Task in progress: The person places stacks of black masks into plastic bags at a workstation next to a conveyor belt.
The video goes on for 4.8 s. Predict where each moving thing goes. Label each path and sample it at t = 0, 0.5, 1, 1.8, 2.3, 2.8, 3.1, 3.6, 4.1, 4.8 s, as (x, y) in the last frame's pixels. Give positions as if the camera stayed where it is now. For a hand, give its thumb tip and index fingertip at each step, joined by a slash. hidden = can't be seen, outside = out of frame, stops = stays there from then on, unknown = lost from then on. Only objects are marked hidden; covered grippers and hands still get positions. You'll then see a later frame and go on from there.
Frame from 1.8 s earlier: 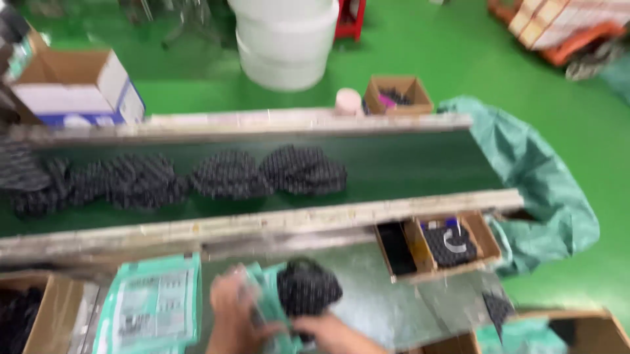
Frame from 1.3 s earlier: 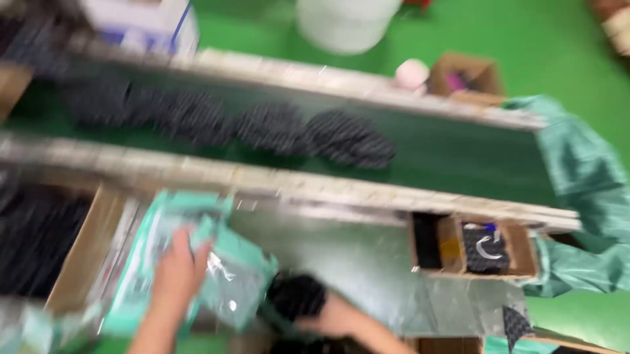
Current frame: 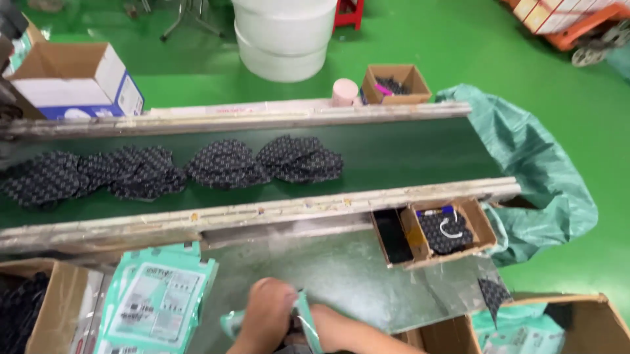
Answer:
stack of black patterned masks: (295, 325) hidden hidden (473, 126) hidden hidden hidden hidden hidden hidden
stack of black patterned masks: (299, 160) (299, 160) (299, 160) (299, 160) (370, 132) (292, 263) (292, 276) (278, 271) (289, 281) (287, 274)
teal plastic mask bag: (281, 325) (297, 295) (305, 304) (474, 125) hidden hidden hidden hidden hidden hidden
teal plastic mask bag: (159, 303) (159, 303) (159, 303) (159, 303) (159, 303) (159, 303) (159, 303) (159, 303) (166, 281) (225, 268)
left hand: (282, 294)/(284, 295) (285, 298)/(279, 290) (291, 309)/(289, 304) (308, 301)/(308, 285) (294, 299)/(294, 285) (269, 280)/(279, 269) (287, 321)/(277, 268) (274, 296)/(260, 254) (217, 272)/(220, 260) (235, 301)/(246, 281)
right hand: (296, 333)/(288, 325) (306, 308)/(301, 277) (305, 307)/(301, 304) (394, 145)/(399, 136) (378, 151)/(405, 123) (329, 288)/(339, 258) (305, 313)/(323, 249) (298, 301)/(278, 283) (304, 296)/(294, 288) (290, 289)/(288, 271)

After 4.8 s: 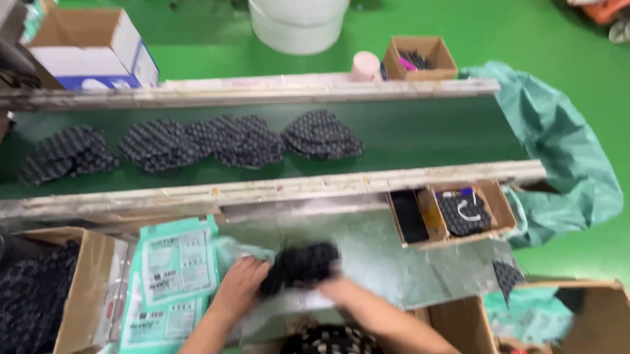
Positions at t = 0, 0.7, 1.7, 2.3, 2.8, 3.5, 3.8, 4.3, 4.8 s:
stack of black patterned masks: (303, 267) (310, 289) (336, 283) (449, 157) (491, 105) hidden hidden hidden hidden
stack of black patterned masks: (322, 136) (322, 136) (322, 136) (320, 137) (347, 243) (329, 246) (318, 251) (320, 260) (319, 249)
teal plastic mask bag: (241, 258) (301, 302) (342, 282) (436, 153) (489, 106) hidden hidden hidden hidden
teal plastic mask bag: (178, 261) (178, 261) (178, 261) (178, 261) (178, 261) (178, 244) (182, 249) (182, 251) (178, 233)
left hand: (250, 288)/(261, 270) (290, 275)/(290, 275) (322, 268)/(324, 261) (341, 167)/(331, 135) (328, 257)/(321, 215) (179, 217)/(182, 218) (180, 229)/(177, 230) (181, 230)/(174, 228) (178, 218)/(174, 218)
right hand: (303, 279)/(301, 260) (311, 315)/(298, 290) (327, 277)/(325, 272) (416, 220)/(407, 214) (353, 256)/(354, 226) (326, 267)/(322, 256) (318, 247)/(321, 234) (325, 255)/(323, 235) (331, 253)/(331, 236)

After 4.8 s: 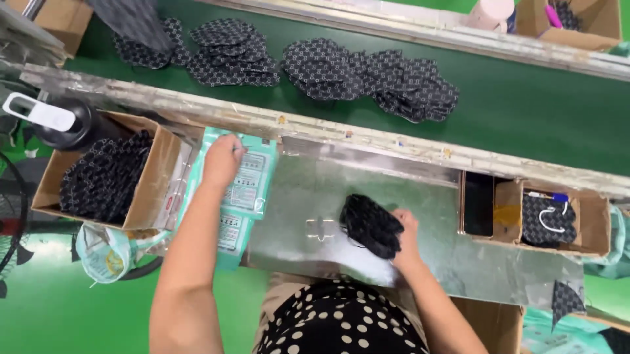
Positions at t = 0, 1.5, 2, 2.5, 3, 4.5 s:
stack of black patterned masks: (372, 226) (367, 266) (385, 251) (627, 128) (627, 128) hidden
stack of black patterned masks: (409, 86) (409, 86) (409, 86) (406, 99) (389, 223) (361, 237)
teal plastic mask bag: (239, 173) (373, 264) (387, 253) (624, 124) (624, 124) hidden
left hand: (242, 153)/(238, 152) (366, 242)/(365, 237) (377, 230)/(375, 229) (407, 132)/(412, 95) (361, 242)/(373, 194) (337, 227)/(343, 211)
right hand: (381, 231)/(388, 214) (374, 257)/(378, 238) (383, 245)/(386, 241) (433, 234)/(437, 217) (386, 248)/(400, 213) (355, 244)/(369, 216)

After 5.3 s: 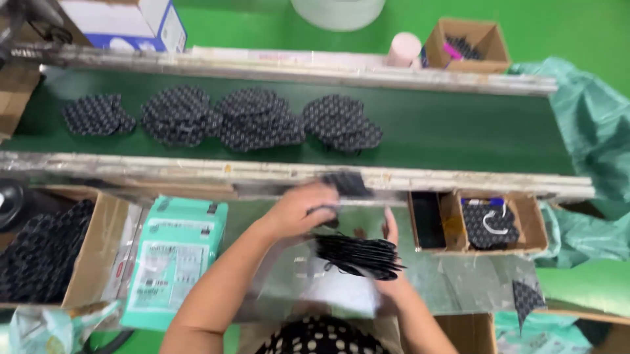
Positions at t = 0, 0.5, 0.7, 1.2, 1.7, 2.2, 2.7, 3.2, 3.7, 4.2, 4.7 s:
stack of black patterned masks: (358, 256) (321, 266) (336, 250) (353, 248) (368, 250) (354, 237) (376, 238) (367, 242) (361, 237) (361, 235) (361, 246)
teal plastic mask bag: (169, 275) (169, 275) (177, 265) (184, 269) (176, 266) (278, 263) (295, 238) (280, 250) (303, 253) (307, 240) (308, 240)
left hand: (328, 218)/(334, 200) (274, 261)/(290, 242) (204, 225)/(193, 214) (193, 239)/(183, 233) (180, 240)/(169, 244) (298, 254)/(294, 242) (303, 229)/(290, 208) (305, 226)/(299, 220) (312, 266)/(322, 261) (313, 259)/(323, 251) (324, 273)/(330, 269)
right hand: (354, 253)/(369, 226) (329, 263)/(329, 235) (335, 266)/(334, 253) (356, 267)/(349, 253) (359, 261)/(358, 247) (349, 260)/(348, 250) (367, 252)/(368, 239) (360, 261)/(359, 251) (348, 247)/(352, 233) (358, 252)/(357, 238) (341, 258)/(343, 251)

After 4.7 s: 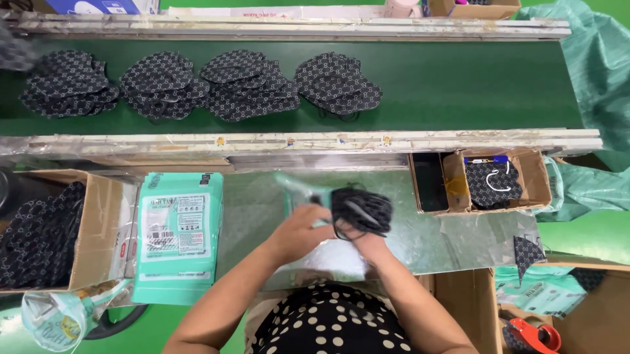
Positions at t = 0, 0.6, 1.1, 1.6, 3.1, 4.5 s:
stack of black patterned masks: (360, 211) (331, 246) (323, 254) (317, 246) hidden hidden
stack of black patterned masks: (338, 84) (338, 84) (338, 84) (338, 84) (315, 211) (309, 228)
teal plastic mask bag: (307, 206) (316, 246) (328, 250) (323, 243) hidden hidden
left hand: (325, 239)/(330, 234) (338, 226)/(342, 223) (330, 228)/(329, 219) (322, 218)/(320, 214) (283, 217)/(288, 201) (287, 229)/(288, 199)
right hand: (340, 224)/(342, 217) (315, 258)/(316, 245) (336, 228)/(336, 225) (339, 227)/(340, 222) (343, 240)/(361, 173) (307, 227)/(308, 207)

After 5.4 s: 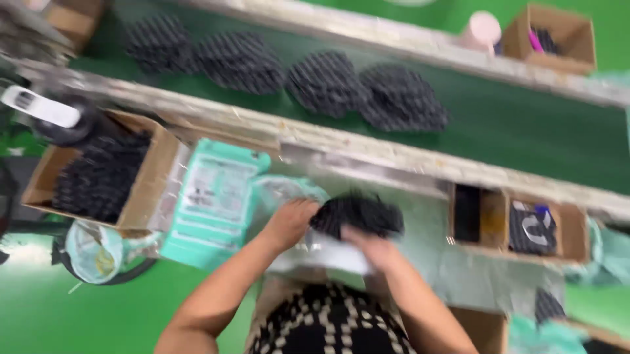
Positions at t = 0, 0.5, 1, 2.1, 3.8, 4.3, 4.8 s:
stack of black patterned masks: (358, 217) (367, 245) (341, 262) hidden hidden hidden hidden
stack of black patterned masks: (401, 97) (401, 97) (401, 97) (475, 140) (367, 243) (371, 229) (334, 241)
teal plastic mask bag: (288, 197) (343, 256) (343, 256) hidden hidden hidden hidden
teal plastic mask bag: (217, 192) (217, 192) (217, 192) (217, 192) (229, 204) (318, 212) (321, 247)
left hand: (309, 219)/(317, 209) (338, 232)/(340, 228) (346, 224)/(343, 224) (332, 250)/(336, 234) (240, 177)/(233, 172) (316, 242)/(329, 237) (336, 219)/(335, 218)
right hand: (349, 235)/(345, 234) (359, 264)/(361, 247) (367, 265)/(371, 256) (482, 154)/(527, 129) (385, 246)/(377, 234) (361, 235)/(358, 228) (350, 253)/(346, 249)

